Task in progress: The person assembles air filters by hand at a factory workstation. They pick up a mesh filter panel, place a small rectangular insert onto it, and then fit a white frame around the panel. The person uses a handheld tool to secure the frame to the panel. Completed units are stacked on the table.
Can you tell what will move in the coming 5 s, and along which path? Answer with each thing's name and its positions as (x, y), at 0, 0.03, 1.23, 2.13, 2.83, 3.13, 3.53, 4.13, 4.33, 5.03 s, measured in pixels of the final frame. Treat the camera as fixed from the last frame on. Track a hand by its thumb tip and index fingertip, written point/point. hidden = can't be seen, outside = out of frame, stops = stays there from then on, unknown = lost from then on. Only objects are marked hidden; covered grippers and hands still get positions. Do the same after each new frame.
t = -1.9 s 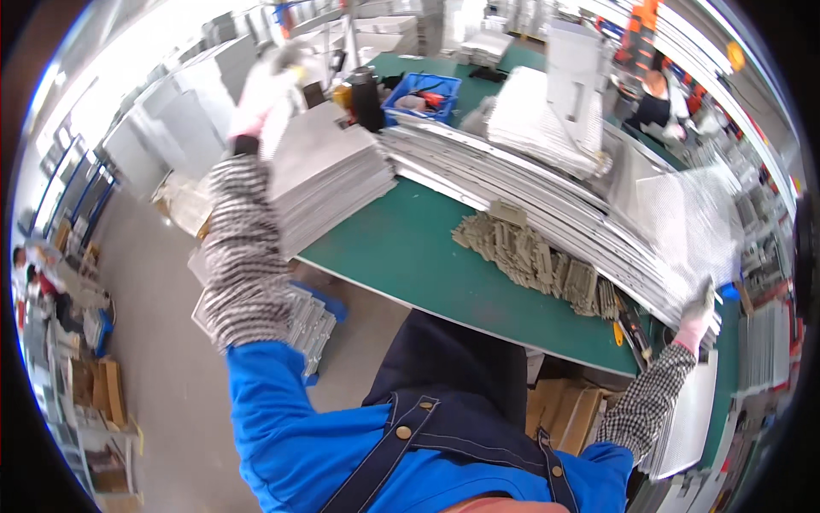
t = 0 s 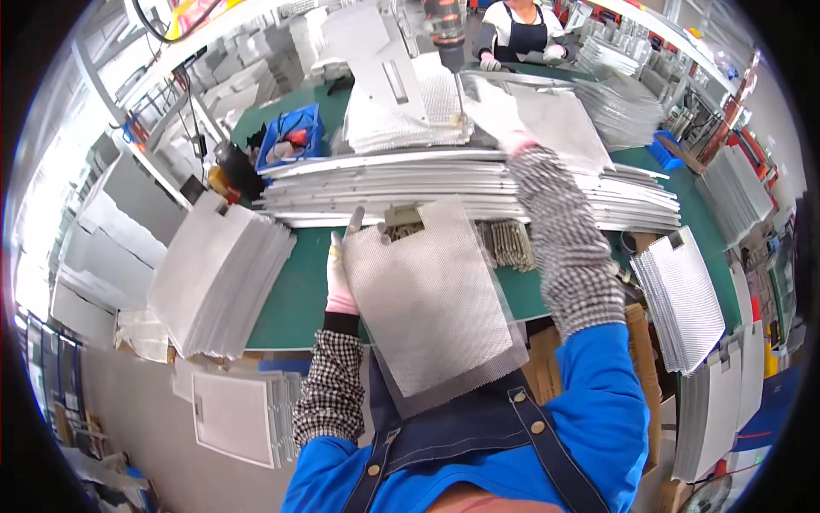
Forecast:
thin metal mesh sheet: (413, 105) (417, 103) (420, 316) hidden hidden hidden hidden hidden hidden hidden
thin metal mesh sheet: (621, 105) (621, 105) (621, 105) (621, 105) (579, 84) (605, 125) (434, 320) (439, 325) (439, 320) hidden
left hand: (334, 233)/(364, 212) (332, 232)/(363, 212) (335, 238)/(379, 224) (321, 237)/(363, 218) (339, 239)/(382, 224) (330, 239)/(383, 225) (336, 235)/(391, 223) (344, 241)/(386, 227) (318, 243)/(356, 224) (321, 227)/(350, 218)
right hand: (462, 105)/(474, 87) (447, 96)/(463, 78) (489, 299)/(484, 282) (539, 261)/(538, 248) (602, 117)/(608, 112) (635, 199)/(634, 175) (499, 332)/(499, 313) (506, 338)/(503, 315) (502, 331)/(501, 313) (683, 292)/(690, 285)

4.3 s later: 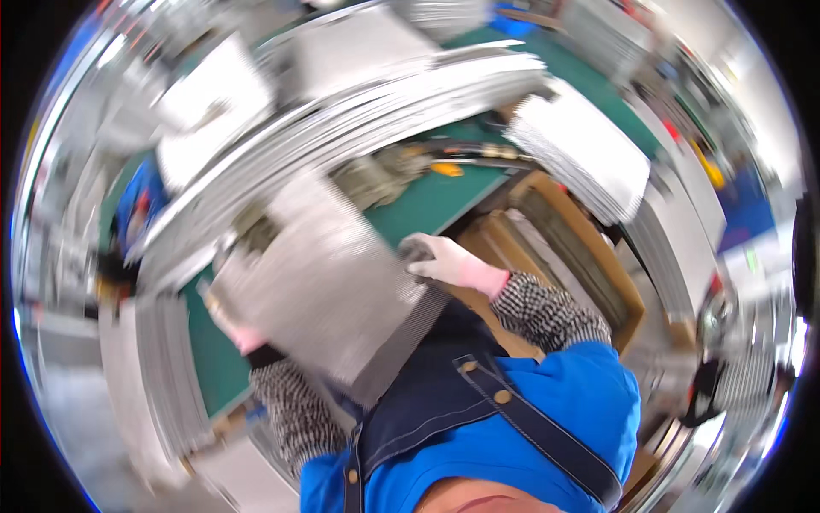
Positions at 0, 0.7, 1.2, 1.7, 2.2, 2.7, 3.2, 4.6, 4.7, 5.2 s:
notched mesh filter panel: (320, 282) (319, 276) (329, 275) (333, 273) (332, 277) (331, 277) (332, 289) (307, 275) (306, 275) (279, 277)
coarse shiny mesh sheet: (587, 144) (576, 153) (583, 154) (578, 153) (578, 152) (590, 56) (341, 302) (312, 278) (311, 278) (280, 287)
left hand: (201, 286)/(223, 247) (196, 269)/(218, 242) (200, 261)/(227, 233) (206, 267)/(232, 227) (201, 270)/(226, 232) (200, 269)/(238, 228) (198, 280)/(244, 229) (130, 327)/(163, 238) (131, 331)/(164, 239) (106, 306)/(127, 232)
right hand: (412, 269)/(404, 250) (592, 149)/(596, 139) (566, 166)/(568, 138) (562, 175)/(568, 137) (558, 169)/(557, 140) (666, 104)/(665, 89) (391, 224)/(373, 210) (508, 157)/(438, 159) (508, 163)/(437, 162) (375, 279)/(350, 226)

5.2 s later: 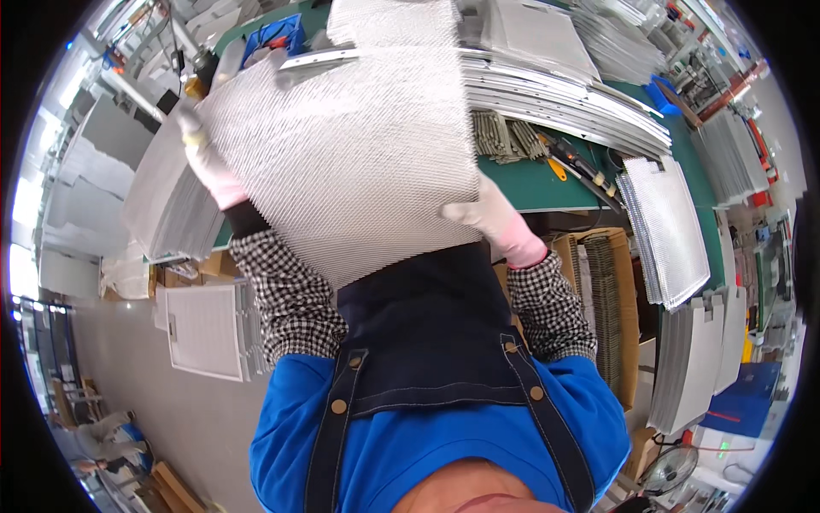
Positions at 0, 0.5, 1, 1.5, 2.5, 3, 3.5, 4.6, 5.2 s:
notched mesh filter panel: (352, 160) (403, 156) (413, 209) (412, 209) (418, 206) stops
coarse shiny mesh sheet: (352, 160) (403, 156) hidden hidden hidden hidden hidden hidden hidden
small beige rectangular insert: hidden hidden hidden hidden (528, 133) (424, 122) (423, 147) (418, 153) (418, 159)
left hand: (177, 104)/(232, 57) (285, 98)/(288, 73) (332, 163)/(368, 149) (333, 158)/(373, 145) (335, 156)/(375, 142) (349, 150)/(384, 138) (353, 148)/(369, 130) (403, 166)/(383, 152) (387, 147)/(399, 134)
right hand: (436, 212)/(438, 157) (471, 210)/(469, 196) (534, 168)/(536, 172) (533, 153)/(533, 122) (535, 151)/(521, 124) (438, 124)/(435, 119) (436, 140)/(434, 137) (435, 146)/(431, 141) (455, 160)/(445, 149)

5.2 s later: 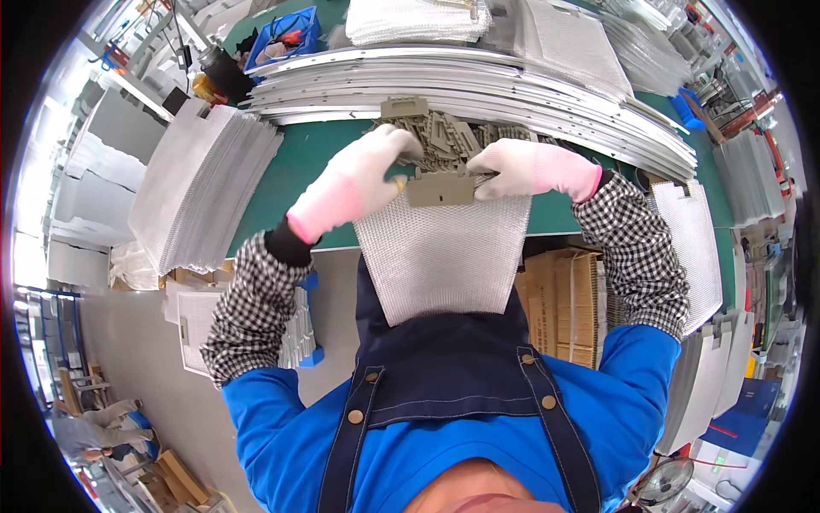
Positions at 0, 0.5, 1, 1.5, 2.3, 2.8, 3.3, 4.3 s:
notched mesh filter panel: (442, 250) (441, 253) (443, 246) (431, 229) (457, 213) (439, 228) (432, 234) (442, 213)
small beige rectangular insert: (441, 190) (449, 204) (427, 190) (420, 174) (428, 172) (431, 176) (436, 172) (426, 169)
long white frame strip: hidden hidden hidden hidden hidden (509, 61) (478, 46) (661, 88)
left hand: (406, 177)/(419, 161) (421, 224)/(432, 196) (391, 201)/(400, 172) (345, 159)/(360, 155) (374, 174)/(382, 163) (365, 176)/(358, 145) (360, 171)/(373, 167) (352, 163)/(356, 153)
right hand: (483, 193)/(469, 175) (474, 200)/(473, 186) (443, 188)/(422, 174) (486, 75)/(487, 73) (404, 387)/(382, 354) (590, 115)/(591, 104) (610, 100)/(609, 83) outside

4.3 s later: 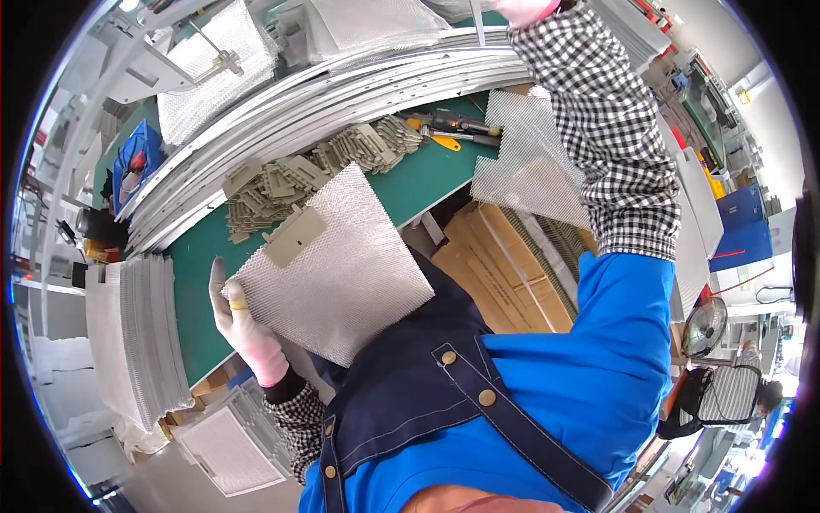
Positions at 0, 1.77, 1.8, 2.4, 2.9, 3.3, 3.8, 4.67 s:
notched mesh filter panel: (333, 267) (303, 309) (300, 310) (315, 310) (318, 308) (321, 301) (318, 286) (332, 283)
small beige rectangular insert: (295, 237) (285, 282) (281, 282) (313, 283) (319, 280) (322, 272) (306, 255) (312, 245)
long white frame strip: (478, 19) (261, 287) (258, 285) (292, 283) (294, 278) (298, 271) (291, 245) (302, 231)
left hand: (230, 281)/(230, 262) (253, 338)/(233, 337) (248, 341)/(229, 340) (268, 340)/(242, 332) (264, 329)/(234, 308) (266, 323)/(239, 304) (246, 302)/(226, 288) (242, 288)/(226, 282)
right hand: outside (292, 254)/(285, 242) (291, 246)/(283, 234) (354, 240)/(338, 225) (369, 233)/(356, 220) (378, 227)/(368, 210) (373, 197)/(370, 183) (381, 209)/(387, 178)

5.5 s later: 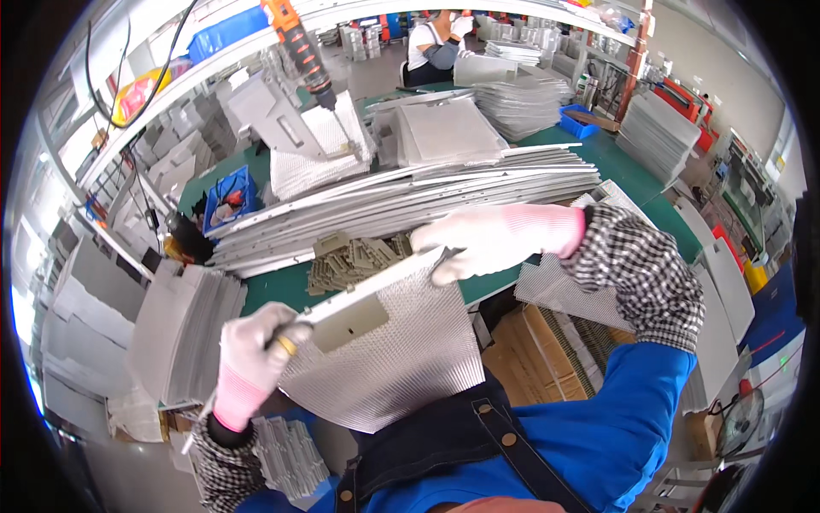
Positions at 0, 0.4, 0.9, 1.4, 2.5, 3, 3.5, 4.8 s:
notched mesh filter panel: (384, 353) (383, 342) (386, 317) (396, 265) (409, 253) (404, 333) (430, 356) (332, 252)
small beige rectangular insert: (350, 323) (347, 298) (350, 266) (405, 175) (402, 166) (458, 295) (517, 325) (329, 144)
long white frame strip: (365, 290) (363, 264) (366, 237) (398, 157) (414, 148) (467, 283) (529, 339) (324, 142)
left hand: (312, 329)/(296, 326) (310, 303)/(300, 304) (283, 291)/(281, 281) (322, 256)/(321, 265) (321, 305)/(331, 298) (307, 338)/(312, 338) (364, 323)/(365, 311) (264, 347)/(268, 344)
right hand: (436, 287)/(433, 268) (437, 294)/(433, 283) (451, 309)/(442, 305) (477, 263)/(470, 253) (478, 258)/(467, 246) (445, 389)/(432, 386) (371, 308)/(376, 303) (421, 249)/(415, 238)

